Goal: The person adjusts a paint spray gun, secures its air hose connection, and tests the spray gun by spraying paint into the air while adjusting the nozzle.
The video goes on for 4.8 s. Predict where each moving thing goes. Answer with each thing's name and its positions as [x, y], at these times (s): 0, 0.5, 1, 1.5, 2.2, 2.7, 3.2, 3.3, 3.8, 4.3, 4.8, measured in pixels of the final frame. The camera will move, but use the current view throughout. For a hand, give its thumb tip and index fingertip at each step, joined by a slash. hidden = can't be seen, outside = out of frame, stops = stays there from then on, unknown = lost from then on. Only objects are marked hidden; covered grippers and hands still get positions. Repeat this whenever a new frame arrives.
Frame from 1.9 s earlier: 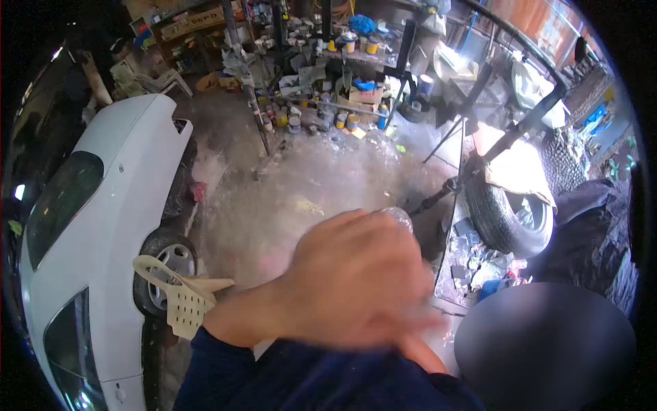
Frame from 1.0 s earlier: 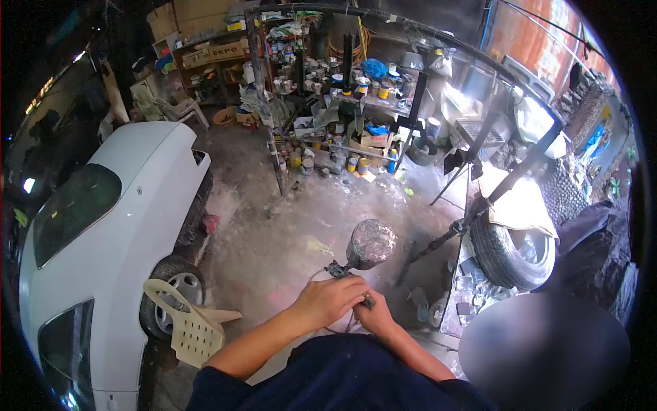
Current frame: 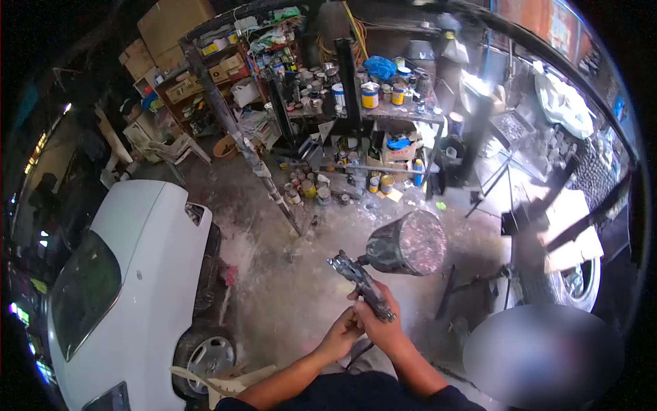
paint spray gun with cup: [372, 269] [367, 223] [343, 223] [309, 204] [302, 227] [298, 245] [314, 241] [312, 240] [303, 204] [296, 199] [301, 199]
red air hose: [359, 353] [345, 276] [376, 284] [326, 242] [305, 287] [313, 296] [298, 279] [294, 276] [353, 258] stops
left hand: [365, 324]/[365, 318] [366, 261]/[370, 261] [355, 305]/[354, 307] [317, 269]/[317, 268] [296, 253]/[286, 231] [298, 234]/[295, 221] [289, 239]/[290, 232] [310, 254]/[313, 249] [335, 307]/[344, 303] [332, 308]/[340, 306] [331, 307]/[337, 308]
right hand: [354, 305]/[360, 282] [352, 248]/[362, 231] [338, 232]/[341, 226] [298, 210]/[307, 204] [297, 242]/[305, 232] [300, 261]/[304, 249] [306, 255]/[313, 241] [305, 252]/[312, 242] [298, 206]/[306, 203] [292, 203]/[299, 199] [297, 204]/[307, 200]

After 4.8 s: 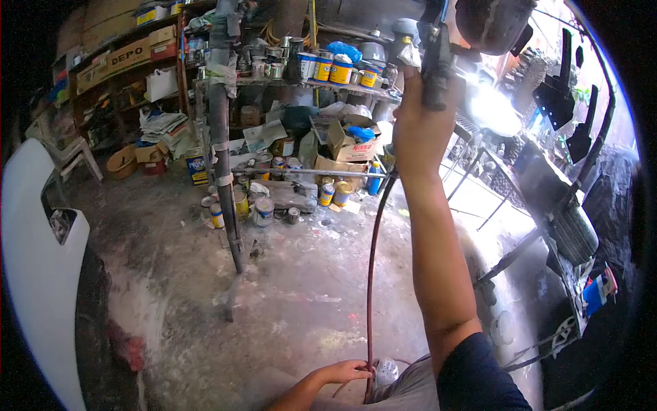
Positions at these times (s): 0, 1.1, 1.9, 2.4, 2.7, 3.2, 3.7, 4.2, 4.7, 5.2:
paint spray gun with cup: [439, 51] [433, 45] [434, 62] [439, 85] [395, 112] [328, 53] [353, 22] [358, 17] [347, 68] [483, 168]
red air hose: [371, 283] [357, 281] [352, 287] [405, 298] [390, 336] [306, 334] [356, 318] [392, 319] [386, 318] [408, 371]
left hand: [370, 375]/[374, 372] [363, 371]/[365, 369] [361, 371]/[363, 369] [358, 329]/[344, 297] [376, 246]/[358, 134] [328, 72]/[335, 83] [347, 13]/[368, 53] outside/[367, 14] [347, 64]/[356, 75] [489, 220]/[453, 155]
right hand: [407, 73]/[431, 69] [405, 52]/[410, 53] [408, 72]/[398, 81] [405, 110]/[417, 102] [356, 176]/[387, 121] [409, 277]/[408, 242] [417, 311]/[417, 302] [419, 311]/[419, 303] [422, 302]/[425, 285] [432, 258]/[462, 181]

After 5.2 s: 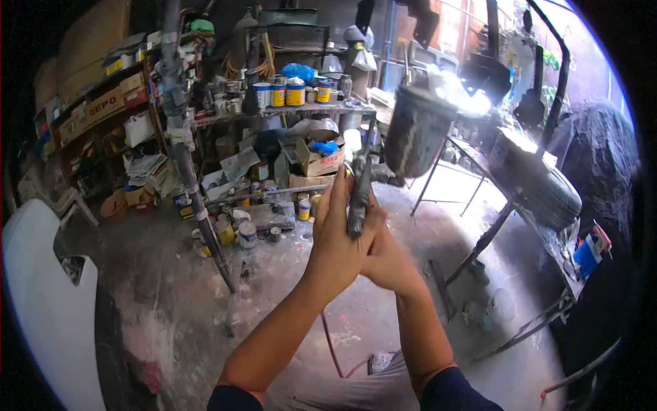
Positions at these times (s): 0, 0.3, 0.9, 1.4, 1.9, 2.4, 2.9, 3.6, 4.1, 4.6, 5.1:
paint spray gun with cup: [372, 173] [396, 237] [361, 276] [428, 154] [440, 60] [454, 50] [441, 29] [448, 54] [482, 63] [458, 71] [485, 80]
red air hose: [331, 344] [355, 334] [388, 344] [399, 307] [415, 283] [415, 276] [416, 267] [438, 256] [455, 239] [447, 244] [462, 245]
left hand: [380, 216]/[341, 170] [339, 233]/[332, 210] [344, 269]/[360, 262] [346, 316]/[348, 309] [331, 336]/[329, 333] [332, 338]/[328, 335] [324, 340]/[319, 337] [270, 362]/[253, 353] [268, 360]/[253, 352] [274, 357]/[258, 350] [271, 356]/[256, 349]
right hand: [337, 254]/[364, 186] [383, 290]/[376, 265] [375, 317]/[362, 297] [409, 189]/[415, 174] [418, 88]/[439, 81] [425, 73]/[448, 68] [425, 50]/[446, 54] [434, 69]/[445, 70] [478, 70]/[456, 75] [456, 80]/[438, 82] [483, 88]/[457, 90]

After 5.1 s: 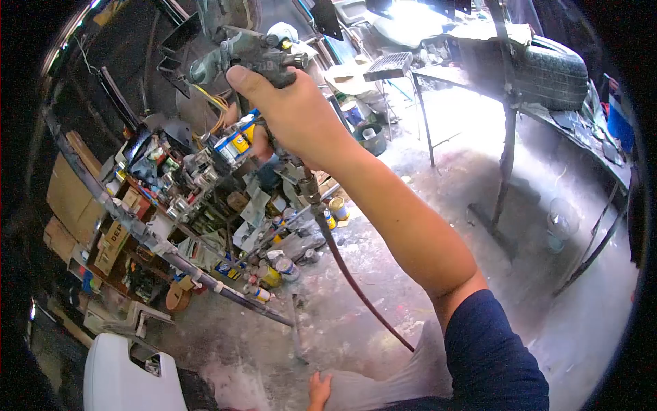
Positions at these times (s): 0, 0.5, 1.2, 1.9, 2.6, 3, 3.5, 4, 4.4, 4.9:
paint spray gun with cup: [241, 53] [368, 77] [396, 23] [411, 6] [437, 25] [428, 17] [441, 13] [441, 17] [435, 30] [504, 64]
red air hose: [351, 283] [391, 294] [430, 291] [439, 273] [513, 206] [523, 170] [524, 143] [525, 138] [530, 153] [551, 153]
left hand: [330, 374]/[319, 371] [338, 375]/[324, 369] [341, 373]/[328, 366] [356, 368]/[342, 359] [368, 362]/[350, 361] [373, 365]/[354, 364] [400, 355]/[378, 347] [407, 324]/[388, 313] [401, 325]/[383, 316] [396, 328]/[377, 318]
right hand: [232, 76]/[233, 100] [357, 120]/[372, 97] [392, 56]/[413, 45] [399, 35]/[405, 43] [436, 49]/[438, 37] [435, 43]/[437, 30] [453, 34]/[440, 30] [451, 35]/[439, 37] [449, 54]/[438, 52] [507, 88]/[508, 76]

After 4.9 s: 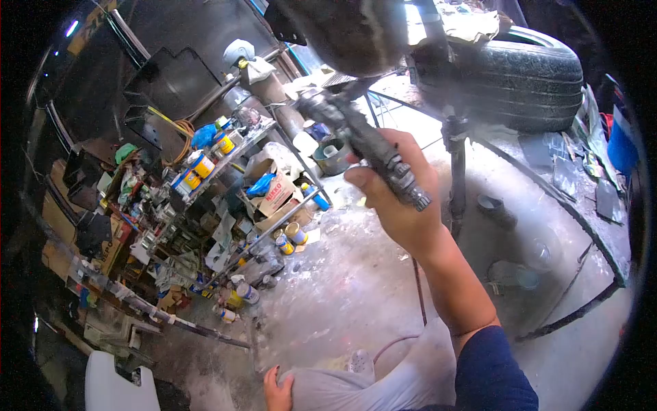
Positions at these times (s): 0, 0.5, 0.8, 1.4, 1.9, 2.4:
paint spray gun with cup: [354, 118] [397, 64] [382, 50] [393, 23] [432, 19] [468, 18]
red air hose: [421, 293] [409, 278] [416, 285] [422, 262] [455, 265] [481, 265]
left hand: [291, 379]/[277, 367] [333, 332]/[323, 314] [349, 333]/[343, 317] [334, 325]/[328, 311] [280, 369]/[277, 362] [280, 373]/[277, 368]
right hand: [346, 175]/[364, 141] [374, 105]/[394, 92] [366, 82]/[391, 71] [374, 53]/[394, 43] [436, 27]/[406, 45] [475, 22]/[437, 39]

